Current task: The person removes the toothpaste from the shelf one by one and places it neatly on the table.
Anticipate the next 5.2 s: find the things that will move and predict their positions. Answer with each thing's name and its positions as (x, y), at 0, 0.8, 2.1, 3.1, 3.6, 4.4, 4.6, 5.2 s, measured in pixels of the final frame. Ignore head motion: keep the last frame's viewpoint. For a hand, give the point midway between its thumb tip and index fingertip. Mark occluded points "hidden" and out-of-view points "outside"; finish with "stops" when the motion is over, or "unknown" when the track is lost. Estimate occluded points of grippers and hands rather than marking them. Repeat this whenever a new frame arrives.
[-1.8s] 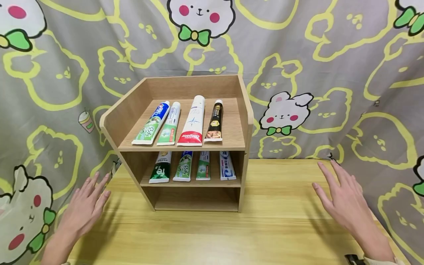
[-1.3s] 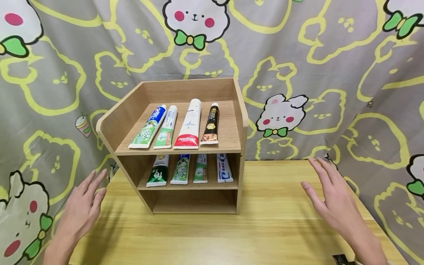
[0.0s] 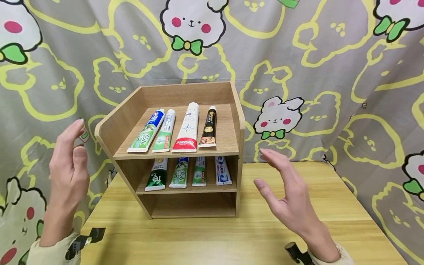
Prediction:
black toothpaste tube: (209, 127) (209, 127) (209, 127) (204, 122) (201, 117) (201, 113) (201, 112) (199, 115)
left hand: (79, 133) (96, 119) (98, 124) stops
right hand: (261, 168) (219, 157) (199, 134) (199, 130) (197, 130) (201, 119) (199, 123) (196, 132)

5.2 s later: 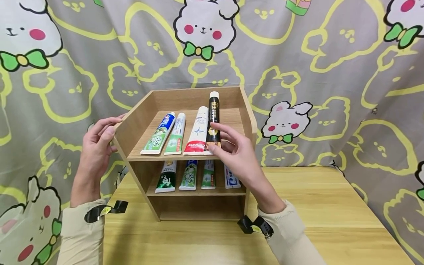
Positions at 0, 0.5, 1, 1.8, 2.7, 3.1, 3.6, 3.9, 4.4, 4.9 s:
black toothpaste tube: (214, 119) (217, 123) (227, 134) (249, 145) (268, 144) (270, 144) (270, 148) (269, 151) (266, 158) (265, 167)
right hand: (209, 135) (214, 143) (228, 158) (252, 174) (272, 170) (272, 165) (272, 164) (271, 165) (269, 170) (268, 177)

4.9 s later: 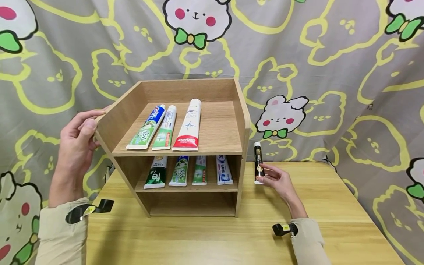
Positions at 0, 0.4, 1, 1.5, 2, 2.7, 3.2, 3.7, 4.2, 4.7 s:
black toothpaste tube: (259, 163) (258, 169) (257, 176) (256, 176) (254, 176) (257, 177) stops
right hand: (262, 173) (260, 179) (259, 183) (259, 185) (259, 186) (262, 181) (265, 174) (268, 165) (275, 157) (272, 162)

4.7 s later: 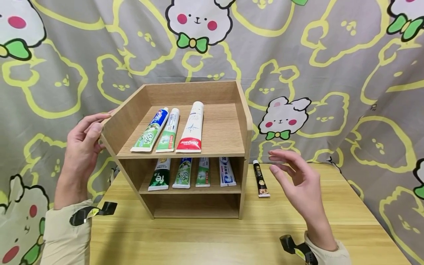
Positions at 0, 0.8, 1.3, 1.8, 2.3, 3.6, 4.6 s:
right hand: (274, 163) (248, 177) (217, 176) (198, 160) (194, 139) (181, 130) (189, 128)

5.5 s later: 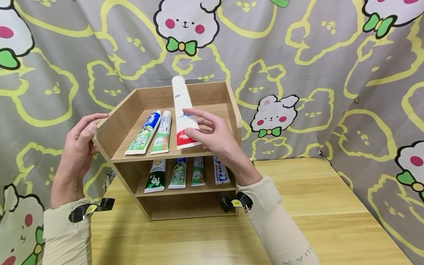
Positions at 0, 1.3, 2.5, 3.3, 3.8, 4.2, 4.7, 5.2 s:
white and red Colgate toothpaste tube: (184, 113) (193, 134) (218, 141) (248, 147) (262, 148) (267, 147) (271, 146) (271, 148)
right hand: (184, 120) (195, 154) (224, 165) (254, 169) (269, 170) (272, 164) (277, 160) (277, 159)

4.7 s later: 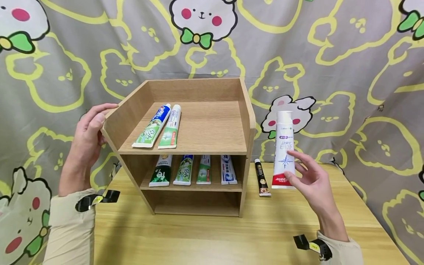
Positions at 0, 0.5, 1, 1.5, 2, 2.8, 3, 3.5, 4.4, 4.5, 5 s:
white and red Colgate toothpaste tube: (284, 150) (284, 152) (283, 156) (281, 163) (279, 170) (277, 177) stops
right hand: (289, 165) (289, 164) (289, 165) (286, 170) (286, 175) (282, 180) (281, 181) (281, 184) (283, 183) (283, 181) (288, 171)

